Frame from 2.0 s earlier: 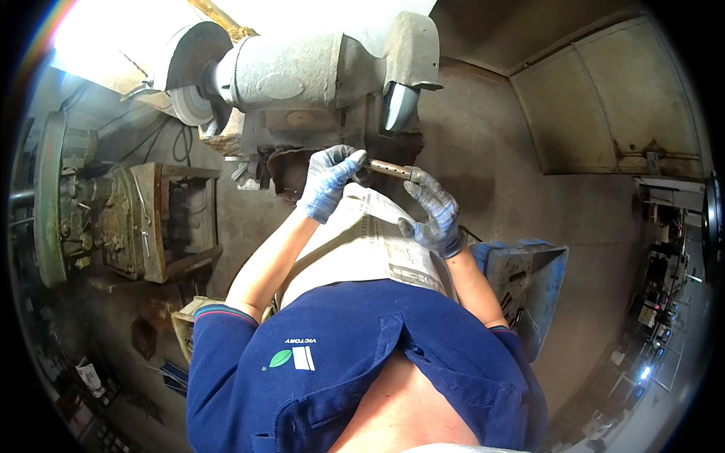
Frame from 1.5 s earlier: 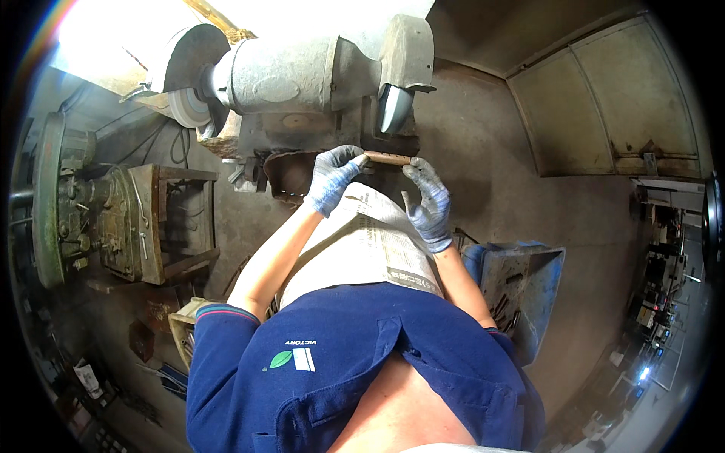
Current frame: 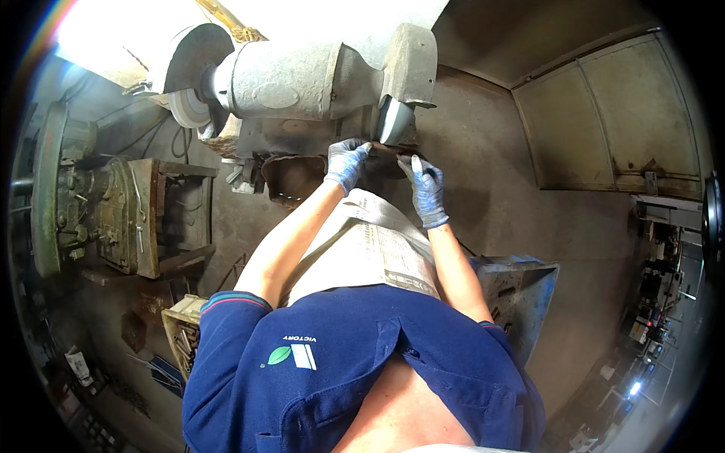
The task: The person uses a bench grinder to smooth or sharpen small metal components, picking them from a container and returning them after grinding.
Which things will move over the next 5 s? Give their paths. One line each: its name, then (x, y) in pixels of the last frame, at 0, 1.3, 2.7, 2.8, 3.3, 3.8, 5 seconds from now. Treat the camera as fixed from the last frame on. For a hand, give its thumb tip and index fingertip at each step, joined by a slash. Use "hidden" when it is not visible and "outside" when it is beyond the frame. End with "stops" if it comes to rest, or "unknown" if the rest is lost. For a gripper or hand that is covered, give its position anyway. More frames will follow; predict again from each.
rusty metal tube with holes: hidden hidden (186, 342) (181, 341) (298, 233) (375, 204) (398, 152)
left hand: (371, 143)/(374, 145) (322, 199)/(324, 195) (191, 351)/(189, 347) (185, 347)/(181, 343) (292, 247)/(287, 233) (349, 205)/(351, 191) (380, 150)/(383, 148)
right hand: (415, 159)/(403, 159) (475, 321)/(488, 324) (378, 227)/(373, 217) (379, 231)/(374, 220) (328, 257)/(321, 232) (388, 231)/(390, 217) (416, 168)/(414, 162)

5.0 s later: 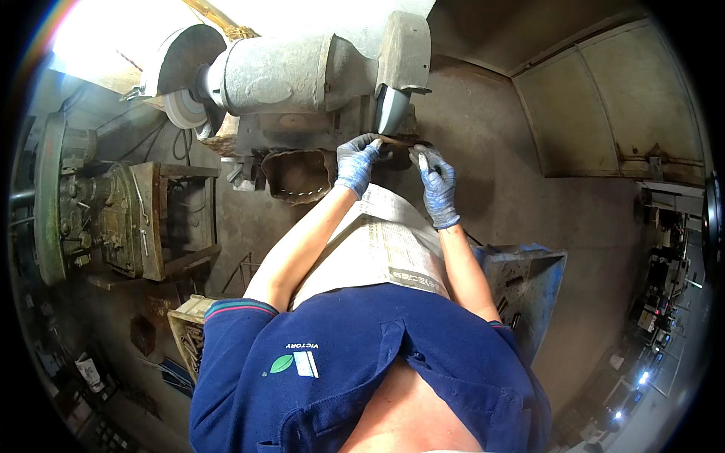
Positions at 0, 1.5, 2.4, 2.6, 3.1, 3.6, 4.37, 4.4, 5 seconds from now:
rusty metal tube with holes: (398, 142) (360, 139) (385, 163) (385, 155) (399, 140) (376, 138) (367, 141) (368, 145) (491, 259)
left hand: (379, 140)/(382, 138) (339, 140)/(342, 139) (358, 158)/(362, 157) (360, 155)/(363, 151) (378, 138)/(381, 139) (358, 135)/(362, 137) (348, 143)/(352, 142) (349, 147)/(352, 145) (352, 187)/(355, 182)
right hand: (417, 157)/(414, 151) (386, 159)/(380, 150) (400, 202)/(404, 176) (405, 184)/(404, 166) (419, 155)/(414, 149) (400, 152)/(393, 146) (391, 165)/(386, 151) (392, 172)/(388, 156) (483, 288)/(496, 276)

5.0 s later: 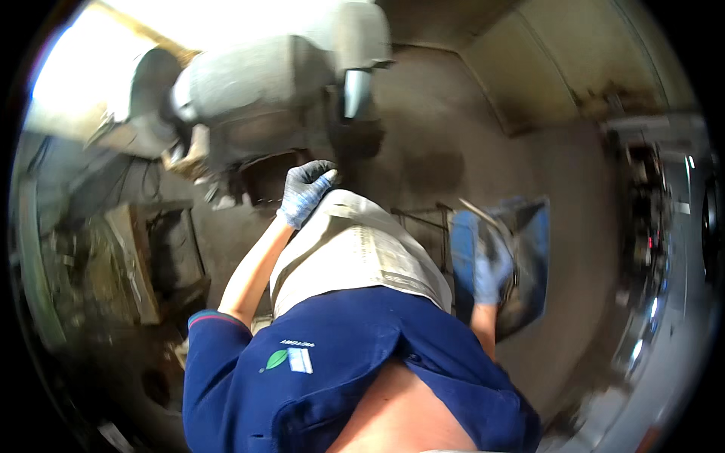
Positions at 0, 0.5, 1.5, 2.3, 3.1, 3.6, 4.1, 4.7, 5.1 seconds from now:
rusty metal tube with holes: hidden hidden (208, 352) (314, 205) (360, 208) (345, 186) (354, 161) (365, 128) (359, 127)
left hand: (334, 175)/(336, 170) (220, 263)/(220, 260) (211, 349)/(207, 351) (287, 202)/(291, 202) (359, 193)/(361, 172) (314, 160)/(329, 163) (330, 168)/(331, 159) (346, 133)/(349, 130) (341, 128)/(344, 127)
right hand: (480, 242)/(488, 229) (439, 201)/(439, 189) (391, 194)/(389, 185) (334, 240)/(326, 216) (368, 219)/(363, 209) (370, 210)/(368, 192) (378, 186)/(373, 170) (389, 142)/(384, 132) (382, 139)/(376, 133)

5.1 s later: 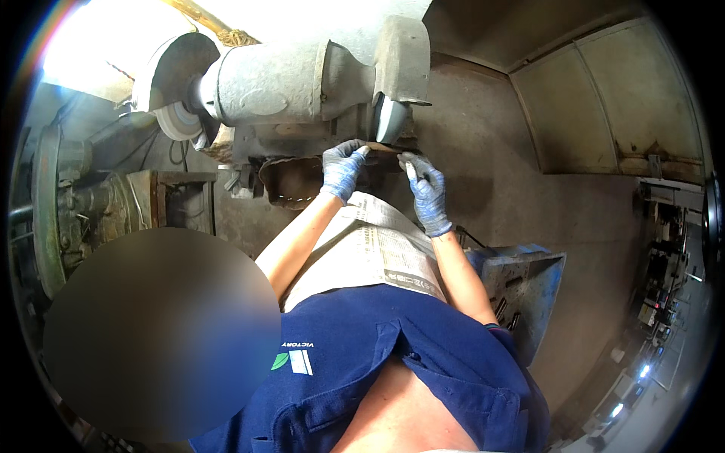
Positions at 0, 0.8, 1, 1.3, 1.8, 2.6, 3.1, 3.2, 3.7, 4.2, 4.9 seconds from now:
rusty metal tube with holes: (386, 148) (389, 148) (370, 143) (363, 155) (377, 177) (392, 149) (368, 143) (362, 143) (386, 146) (367, 152) (451, 234)
left hand: (367, 146)/(370, 144) (369, 144)/(371, 144) (352, 143)/(355, 143) (341, 159)/(343, 155) (349, 161)/(353, 166) (375, 148)/(379, 146) (350, 143)/(353, 143) (347, 143)/(350, 143) (366, 139)/(369, 143) (345, 154)/(349, 151) (391, 219)/(394, 210)
right hand: (408, 165)/(403, 157) (410, 159)/(402, 157) (397, 157)/(387, 151) (388, 178)/(381, 165) (390, 221)/(394, 191) (418, 166)/(414, 157) (392, 161)/(386, 153) (390, 160)/(384, 152) (406, 157)/(398, 155) (392, 175)/(387, 163) (455, 277)/(467, 255)

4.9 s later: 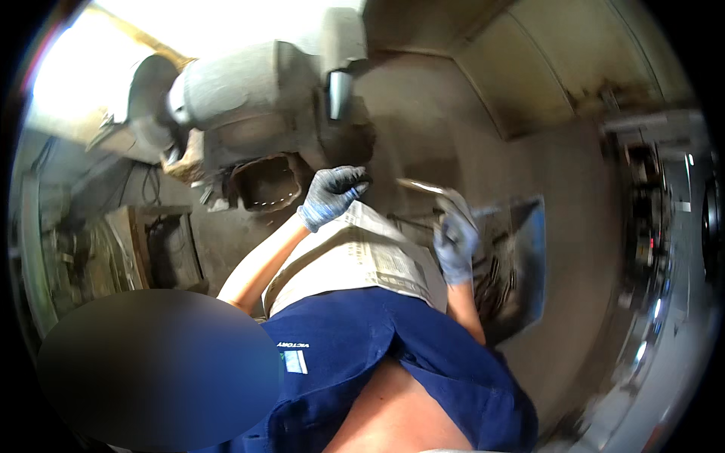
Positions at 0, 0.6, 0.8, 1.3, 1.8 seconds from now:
left hand: (363, 187)/(364, 178) (213, 271)/(214, 269) (193, 349)/(194, 347) (212, 378)/(205, 377) (197, 363)/(197, 367)
right hand: (437, 226)/(444, 205) (442, 204)/(441, 198) (413, 193)/(412, 186) (391, 188)/(390, 180) (387, 199)/(385, 191)

